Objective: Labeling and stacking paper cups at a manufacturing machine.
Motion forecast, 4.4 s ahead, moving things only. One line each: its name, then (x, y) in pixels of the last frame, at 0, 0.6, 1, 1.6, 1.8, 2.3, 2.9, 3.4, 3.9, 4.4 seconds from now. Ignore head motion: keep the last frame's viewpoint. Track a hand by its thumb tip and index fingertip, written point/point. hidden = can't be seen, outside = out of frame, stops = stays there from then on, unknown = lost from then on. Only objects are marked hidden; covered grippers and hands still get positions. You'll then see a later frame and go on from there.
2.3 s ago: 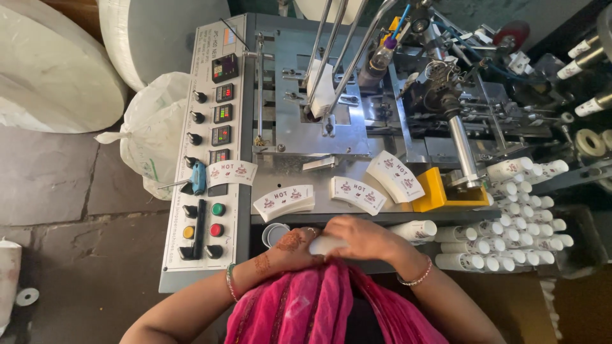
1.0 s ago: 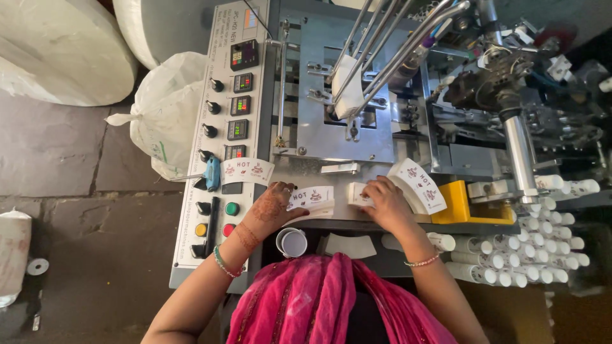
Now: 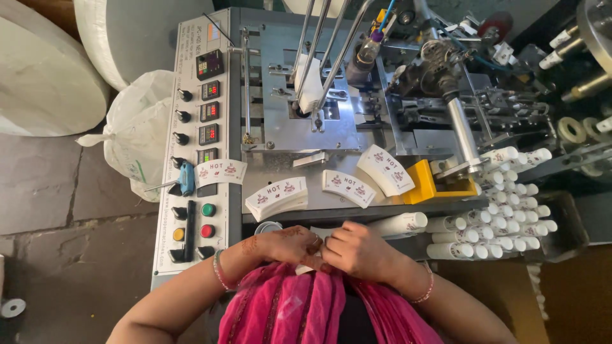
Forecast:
small bundle of cup blanks: (311, 264) (303, 239) (280, 186) (297, 178) (297, 178) hidden hidden hidden hidden hidden
small bundle of cup blanks: hidden hidden hidden (340, 183) (351, 178) (317, 230) (318, 239) (303, 228) (291, 175) hidden
left hand: (323, 272)/(304, 260) (308, 246)/(302, 237) (283, 199)/(276, 191) (289, 199)/(281, 171) (296, 194)/(284, 169) (315, 242)/(311, 239) (320, 254)/(312, 232) (307, 237)/(303, 224) (296, 187)/(282, 166) (291, 184)/(287, 178)
right hand: (334, 257)/(334, 252) (299, 223)/(312, 227) (289, 189)/(280, 176) (339, 197)/(339, 183) (350, 192)/(355, 181) (329, 242)/(332, 229) (326, 246)/(318, 229) (302, 212)/(313, 217) (302, 175)/(301, 164) (341, 198)/(352, 196)

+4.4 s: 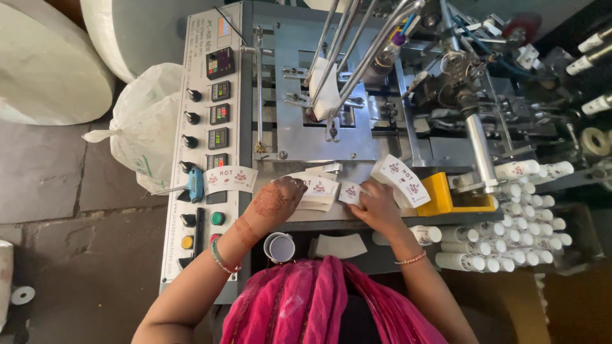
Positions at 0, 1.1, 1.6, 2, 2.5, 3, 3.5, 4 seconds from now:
thick stack of printed cup blanks: (311, 190) (311, 190) (311, 190) (305, 205) (318, 205) (328, 196) (316, 198) (320, 207)
stack of printed cup blanks: (358, 196) (332, 250) (311, 182) hidden hidden hidden hidden hidden
left hand: (302, 195)/(298, 187) (320, 258)/(321, 237) (313, 203)/(305, 197) (300, 219)/(295, 188) (312, 222)/(310, 193) (316, 211)/(315, 183) (318, 212)/(315, 181) (303, 213)/(310, 190)
right hand: (352, 209)/(363, 207) (343, 257)/(330, 238) (330, 194)/(322, 179) (310, 214)/(311, 185) (319, 224)/(323, 196) (338, 210)/(339, 176) (319, 225)/(333, 164) (321, 226)/(328, 186)

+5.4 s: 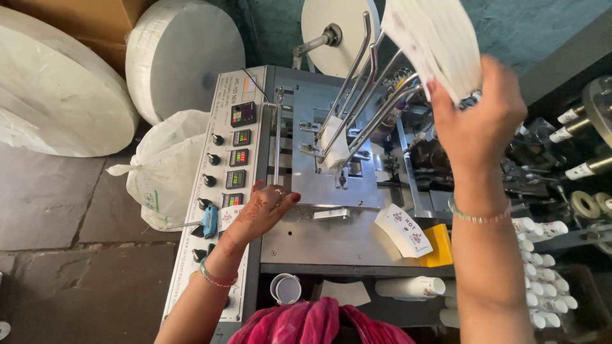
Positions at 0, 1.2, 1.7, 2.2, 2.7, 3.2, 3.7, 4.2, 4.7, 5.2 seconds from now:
thick stack of printed cup blanks: (435, 43) (379, 82) (384, 78) (389, 75) (467, 42) (344, 240) (330, 237) (328, 251) (421, 76) (348, 126)
left hand: (296, 196)/(291, 198) (370, 93)/(384, 114) (376, 97)/(382, 98) (383, 93)/(390, 91) (373, 95)/(384, 91) (328, 243)/(339, 220) (330, 256)/(323, 226) (310, 251)/(315, 235) (289, 193)/(289, 187) (292, 204)/(290, 204)
right hand: (431, 96)/(462, 72) (379, 96)/(392, 103) (380, 99)/(398, 97) (380, 96)/(413, 86) (481, 72)/(525, 63) (351, 253)/(360, 240) (338, 254)/(342, 230) (338, 266)/(342, 233) (446, 121)/(471, 100) (352, 155)/(358, 147)

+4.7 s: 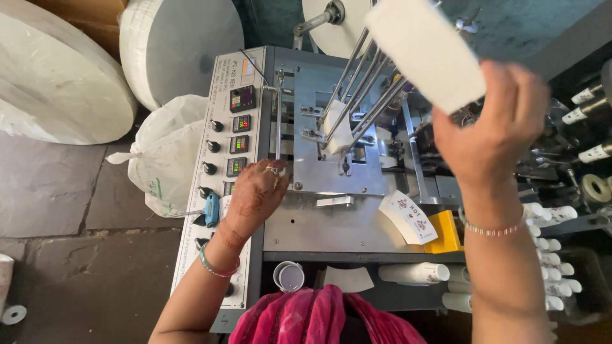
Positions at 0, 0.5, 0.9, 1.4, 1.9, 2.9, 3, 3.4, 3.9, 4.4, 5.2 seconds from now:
thick stack of printed cup blanks: (426, 50) (349, 107) (341, 113) stops
long stack of nested paper cups: hidden hidden hidden outside outside outside (601, 278) (539, 309) (444, 278) (501, 310) (411, 288)
left hand: (286, 177)/(286, 171) (290, 189)/(288, 188) (331, 153)/(321, 157) (316, 143)/(301, 149) (362, 225)/(355, 228) (510, 324)/(511, 298) (541, 324)/(538, 293) (500, 330)/(474, 307) (402, 284)/(394, 279) (392, 301)/(385, 299) (336, 275)/(339, 270)
right hand: (451, 98)/(478, 74) (352, 137)/(358, 128) (406, 223)/(409, 220) (530, 289)/(536, 290) outside unknown

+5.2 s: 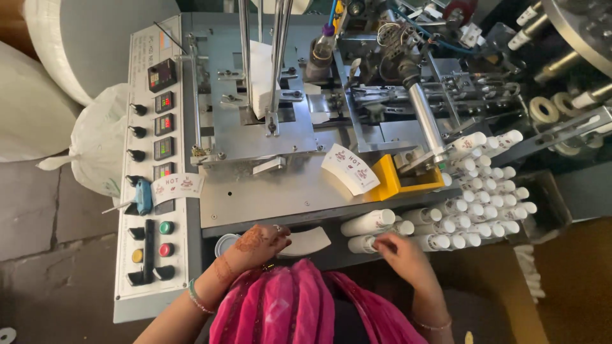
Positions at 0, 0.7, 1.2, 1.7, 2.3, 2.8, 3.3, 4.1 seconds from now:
small bundle of cup blanks: hidden (318, 191) (289, 250) (292, 246) (296, 214) (276, 202) (263, 203) (263, 203)
small bundle of cup blanks: hidden hidden hidden hidden hidden (353, 156) (301, 245) (288, 248)
left hand: (283, 245)/(288, 240) (289, 210)/(296, 216) (298, 257)/(296, 254) (298, 258)/(295, 243) (288, 218)/(289, 211) (268, 195)/(267, 191) (293, 254)/(293, 247) (291, 254)/(286, 244)
right hand: (374, 246)/(376, 239) (331, 208)/(339, 192) (312, 249)/(306, 240) (291, 238)/(306, 236) (312, 206)/(313, 197) (352, 180)/(364, 169) (313, 252)/(309, 242) (281, 233)/(296, 237)

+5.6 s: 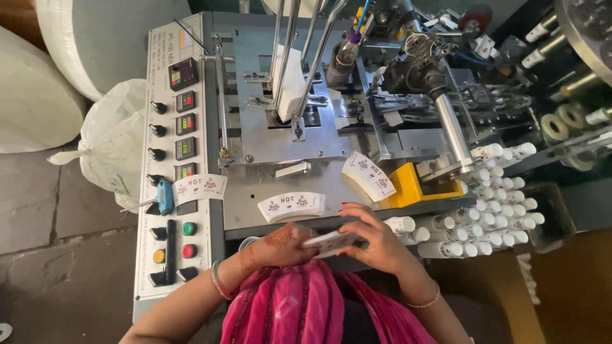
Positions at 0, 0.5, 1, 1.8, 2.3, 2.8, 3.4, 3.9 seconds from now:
small bundle of cup blanks: (331, 242) (320, 253) (310, 240) (298, 200) (290, 201) (290, 201) (290, 201) hidden
small bundle of cup blanks: hidden hidden hidden (361, 169) (335, 218) (311, 262) (312, 249) (296, 192)
left hand: (318, 253)/(317, 247) (326, 273)/(321, 258) (312, 247)/(304, 240) (292, 216)/(283, 193) (315, 230)/(320, 229) (322, 271)/(309, 267) (314, 259)/(304, 248) (296, 204)/(289, 189)
right hand: (340, 253)/(342, 237) (336, 262)/(329, 250) (307, 230)/(322, 230) (362, 184)/(371, 172) (345, 234)/(355, 222) (336, 262)/(331, 253) (308, 233)/(323, 236) (304, 202)/(304, 183)

